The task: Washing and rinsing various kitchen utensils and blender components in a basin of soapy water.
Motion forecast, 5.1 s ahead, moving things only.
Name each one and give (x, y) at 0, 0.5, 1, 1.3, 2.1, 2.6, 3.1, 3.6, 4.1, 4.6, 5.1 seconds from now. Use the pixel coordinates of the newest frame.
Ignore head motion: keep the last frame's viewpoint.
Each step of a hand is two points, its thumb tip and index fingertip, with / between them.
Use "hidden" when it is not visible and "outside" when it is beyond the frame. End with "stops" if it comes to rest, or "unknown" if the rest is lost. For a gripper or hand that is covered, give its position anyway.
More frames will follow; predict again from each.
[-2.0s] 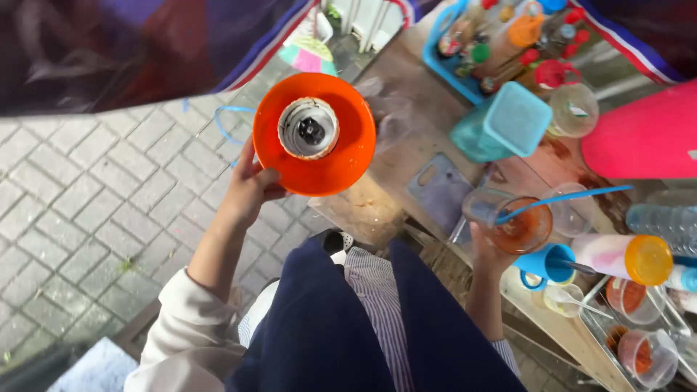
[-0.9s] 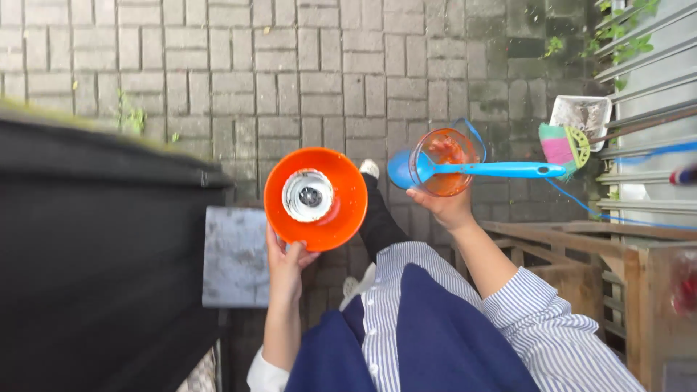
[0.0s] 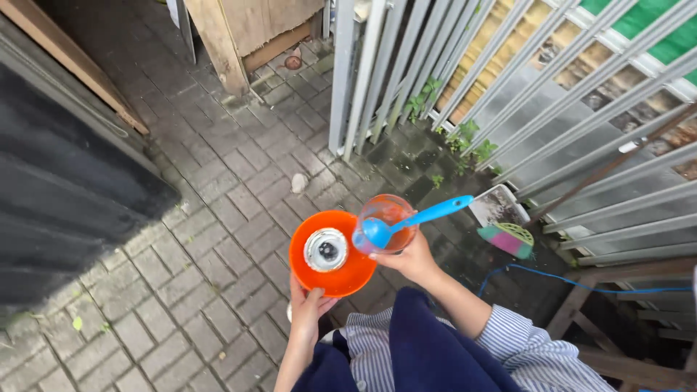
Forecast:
orange blender blade base: (331, 254) (277, 98) outside outside outside outside outside outside outside outside outside
clear blender cup with blue spoon: (382, 226) (293, 37) outside outside outside outside outside outside outside outside outside
left hand: (320, 287)/(300, 261) (261, 108)/(248, 102) outside outside outside outside outside outside outside outside outside
right hand: (370, 254)/(379, 214) (280, 59)/(301, 32) outside outside outside outside outside outside outside outside outside

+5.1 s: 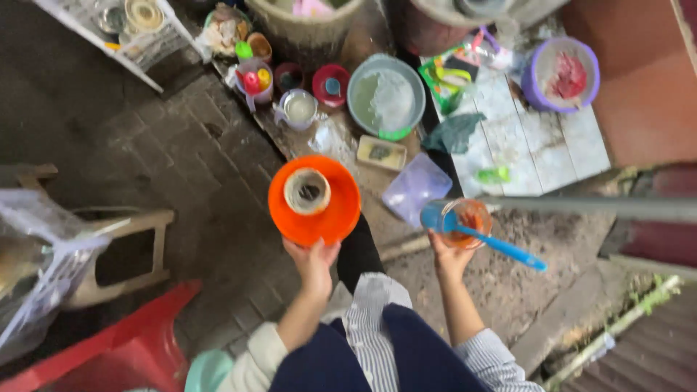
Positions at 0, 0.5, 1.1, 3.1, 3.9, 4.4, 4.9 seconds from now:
orange blender blade base: (314, 200) (316, 118) (261, 97) (316, 150) stops
clear blender cup with blue spoon: (457, 220) (399, 93) (378, 102) (339, 129) stops
left hand: (320, 234)/(281, 232) (319, 145)/(290, 145) (262, 127)/(232, 120) (392, 229)/(412, 242) (271, 21)/(278, 25) (303, 20)/(302, 6) (298, 26)/(302, 16)
right hand: (435, 232)/(484, 218) (381, 110)/(413, 90) (362, 119)/(391, 98) (368, 179)/(387, 169) (379, 170)/(387, 166) (385, 148)/(397, 158) (400, 137)/(391, 143)

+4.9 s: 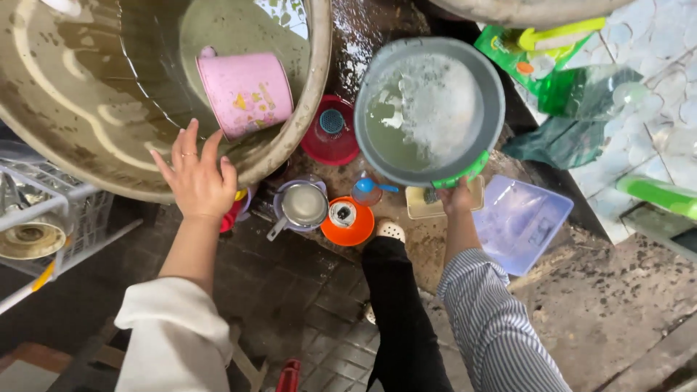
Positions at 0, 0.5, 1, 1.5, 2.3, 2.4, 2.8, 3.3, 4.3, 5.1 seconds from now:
grey-blue basin with green handle: (429, 112) (415, 83) (411, 84) (405, 76) (413, 86) (416, 88) (432, 97) (400, 119) (355, 151) (398, 127)
left hand: (225, 162)/(220, 134) (227, 158)/(220, 138) (232, 155)/(226, 138) (234, 154)/(226, 140) (235, 153)/(228, 144) (235, 153)/(227, 144) (237, 155)/(229, 148) (238, 157)/(229, 148) (231, 157)/(224, 148) (231, 158)/(225, 153)
right hand: (466, 171)/(453, 173) (454, 135)/(449, 145) (450, 130)/(447, 142) (432, 117)/(433, 131) (449, 119)/(454, 131) (450, 120)/(464, 133) (477, 136)/(492, 134) (451, 148)/(470, 132) (340, 171)/(358, 168) (457, 138)/(468, 151)

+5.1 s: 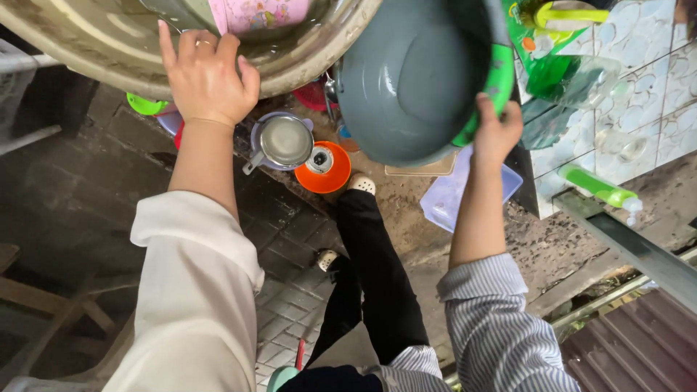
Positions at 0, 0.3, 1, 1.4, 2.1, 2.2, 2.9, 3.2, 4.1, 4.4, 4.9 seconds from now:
pink plastic water dipper: (259, 11) (259, 11) (259, 11) (259, 11) (259, 11) (259, 11) (259, 11) (259, 11) outside outside outside
right hand: (481, 98)/(488, 113) (491, 109)/(488, 116) (394, 242)/(401, 240) (407, 272)/(406, 268) (426, 317)/(424, 310) (398, 283)/(400, 271) (349, 367)/(356, 372) (349, 255)/(338, 241) outside outside outside

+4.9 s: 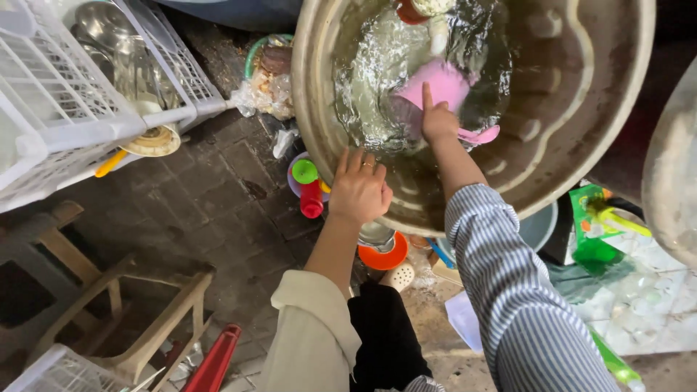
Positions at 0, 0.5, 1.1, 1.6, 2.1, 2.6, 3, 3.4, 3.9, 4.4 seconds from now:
pink plastic water dipper: (433, 96) (396, 110) (527, 243) (514, 278) (490, 292) (493, 304) (549, 331) (664, 278) (473, 89) (398, 108)
left hand: (381, 182)/(378, 168) (379, 185)/(374, 172) (365, 183)/(369, 167) (357, 174)/(361, 161) (351, 172)/(357, 158) (348, 164)/(356, 153) (354, 164)/(357, 153) (361, 174)/(366, 162) (379, 187)/(380, 176) (381, 186)/(380, 177)
right hand: (430, 116)/(426, 82) (435, 121)/(432, 88) (572, 291)/(597, 251) (507, 312)/(524, 306) (477, 318)/(504, 313) (483, 325)/(517, 319) (493, 347)/(523, 325) (547, 309)/(581, 335) (458, 124)/(457, 100) (421, 126)/(434, 100)

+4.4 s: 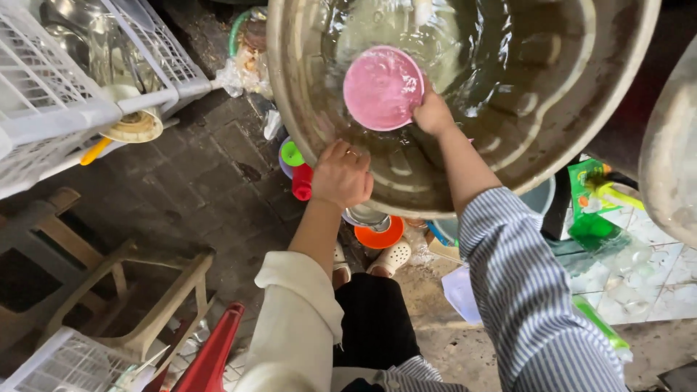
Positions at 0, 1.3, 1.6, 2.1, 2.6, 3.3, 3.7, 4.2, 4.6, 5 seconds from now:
pink plastic water dipper: (383, 88) (513, 261) (500, 277) (462, 298) (450, 304) (465, 310) (472, 312) (436, 317) (431, 313) (442, 309)
left hand: (363, 173)/(362, 163) (341, 156)/(340, 159) (335, 154)/(333, 159) (351, 155)/(362, 132) (259, 305)/(261, 289) (336, 326)/(338, 313) (306, 328)/(305, 316) (315, 329)/(315, 317) stops
right hand: (405, 107)/(419, 79) (495, 284)/(523, 277) (484, 299)/(509, 286) (450, 318)/(479, 312) (435, 318)/(474, 323) (444, 326)/(487, 328) (449, 327)/(493, 332) (419, 334)/(451, 329) (416, 331)/(444, 323) (426, 329)/(450, 318)

